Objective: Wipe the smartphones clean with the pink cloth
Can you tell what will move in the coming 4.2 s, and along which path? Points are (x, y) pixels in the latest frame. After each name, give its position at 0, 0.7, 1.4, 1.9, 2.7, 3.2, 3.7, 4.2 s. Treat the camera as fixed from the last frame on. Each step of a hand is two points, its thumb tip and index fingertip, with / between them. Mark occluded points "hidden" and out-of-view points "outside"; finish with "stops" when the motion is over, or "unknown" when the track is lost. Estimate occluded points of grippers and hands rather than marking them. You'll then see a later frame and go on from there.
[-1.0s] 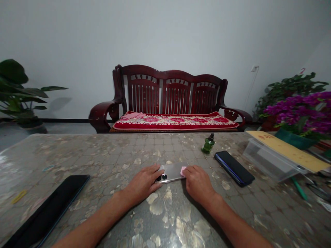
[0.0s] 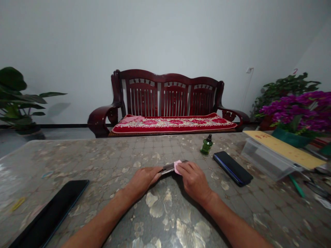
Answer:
silver smartphone with black screen: (172, 168) (171, 166) (168, 168) (168, 160) (163, 156) (163, 164) (165, 167) (167, 168)
small pink cloth: (178, 167) (182, 162) (180, 165) (187, 162) (167, 174) (163, 180) (165, 173) (167, 167)
left hand: (161, 175)/(165, 172) (159, 171)/(164, 170) (155, 172)/(159, 170) (153, 156)/(152, 153) (149, 150)/(174, 146) (153, 155)/(176, 158) (155, 156)/(177, 159) (157, 155)/(178, 158)
right hand: (182, 173)/(174, 168) (185, 165)/(179, 161) (180, 165)/(179, 167) (186, 161)/(182, 162) (171, 182)/(164, 171) (166, 185)/(160, 178) (167, 180)/(161, 170) (169, 174)/(163, 165)

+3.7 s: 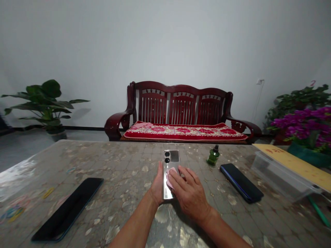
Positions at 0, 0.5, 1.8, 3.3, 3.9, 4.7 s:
small pink cloth: (171, 178) (173, 173) (168, 184) (173, 177) (177, 176) (175, 188)
left hand: (162, 161)/(183, 167) (164, 161)/(184, 165) (155, 160)/(177, 162) unknown
right hand: (173, 185)/(168, 175) (174, 179)/(169, 170) (171, 190)/(165, 182) (180, 186)/(171, 180) (181, 185)/(173, 179) (181, 198)/(172, 186)

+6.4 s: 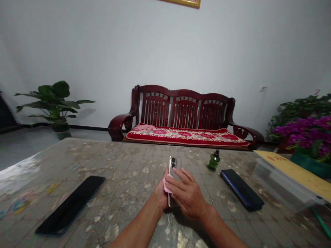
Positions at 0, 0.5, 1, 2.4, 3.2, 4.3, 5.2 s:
silver smartphone with black screen: (172, 180) (175, 174) (176, 185) (174, 190) stops
small pink cloth: (168, 184) (182, 173) (186, 176) (175, 189) (179, 178) (173, 177) (171, 178)
left hand: (172, 168)/(177, 174) (177, 167)/(174, 165) (175, 179)/(173, 166) (166, 211)/(175, 201) (169, 212)/(176, 204) stops
right hand: (173, 191)/(164, 181) (182, 177)/(175, 169) (187, 176)/(183, 174) (177, 197)/(174, 193) (181, 182)/(177, 184) (176, 180)/(172, 179) (173, 181)/(171, 182)

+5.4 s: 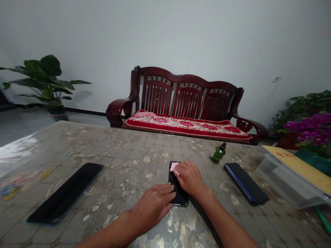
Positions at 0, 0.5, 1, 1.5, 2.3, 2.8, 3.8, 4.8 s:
small pink cloth: (175, 168) (178, 171) (178, 171) (177, 171) (178, 174) (177, 181) (180, 168) (172, 170)
right hand: (177, 172)/(174, 173) (181, 174)/(178, 175) (179, 175)/(177, 176) (179, 172)/(178, 176) (177, 170)/(179, 172) (182, 182)/(175, 184) (183, 169)/(179, 172) (177, 169)/(173, 172)

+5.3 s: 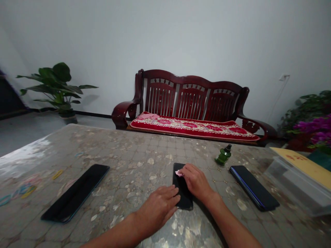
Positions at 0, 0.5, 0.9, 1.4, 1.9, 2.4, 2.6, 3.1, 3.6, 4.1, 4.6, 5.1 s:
silver smartphone with black screen: (182, 186) (182, 186) (182, 186) (182, 185) (182, 185) (179, 183) (176, 186) (174, 190) (174, 185) (175, 184) (177, 183) (178, 183)
small pink cloth: (179, 173) (182, 172) (182, 175) (182, 175) (182, 179) (186, 180) (186, 179) (180, 180) (179, 178) (181, 177) (190, 176) (190, 180)
left hand: (176, 208)/(182, 200) (177, 209)/(182, 202) (178, 208)/(180, 206) (167, 176)/(178, 172) (170, 177)/(188, 170) (162, 188)/(168, 173) (164, 197)/(164, 182) (162, 204)/(166, 185) (163, 196)/(167, 179) (163, 192)/(167, 176) stops
right hand: (184, 173)/(179, 175) (186, 172)/(180, 175) (187, 175)/(181, 178) (186, 175)/(182, 178) (186, 180)/(181, 182) (192, 180)/(185, 182) (191, 180)/(185, 181) (187, 180)/(181, 182) (184, 178)/(180, 181) (187, 178)/(182, 180) (195, 177)/(189, 178) (195, 179)/(190, 180)

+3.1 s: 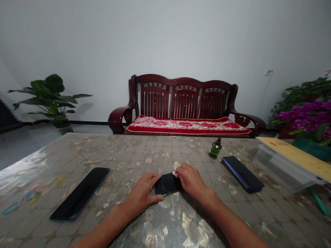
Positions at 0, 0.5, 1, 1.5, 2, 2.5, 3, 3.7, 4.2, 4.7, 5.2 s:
silver smartphone with black screen: (171, 183) (170, 179) (171, 178) (174, 177) stops
small pink cloth: (176, 174) (175, 172) (177, 171) (185, 170) (185, 173) (186, 179) (187, 181) (182, 184) (163, 174) (186, 170) (191, 170)
left hand: (161, 196)/(163, 180) (161, 190)/(164, 174) (161, 186)/(164, 172) (161, 185)/(164, 171) (161, 185)/(164, 172) (161, 185)/(164, 173) (160, 186)/(164, 173) (160, 187)/(163, 171) (159, 187)/(160, 165) (159, 186)/(160, 167) (158, 186)/(161, 169)
right hand: (182, 173)/(177, 176) (180, 172)/(176, 175) (182, 171)/(178, 174) (189, 170)/(184, 171) (190, 172)/(185, 173) (192, 179)/(186, 180) (194, 184)/(187, 184) (188, 184)/(181, 187) (170, 175)/(164, 177) (193, 172)/(187, 174) (195, 173)/(190, 174)

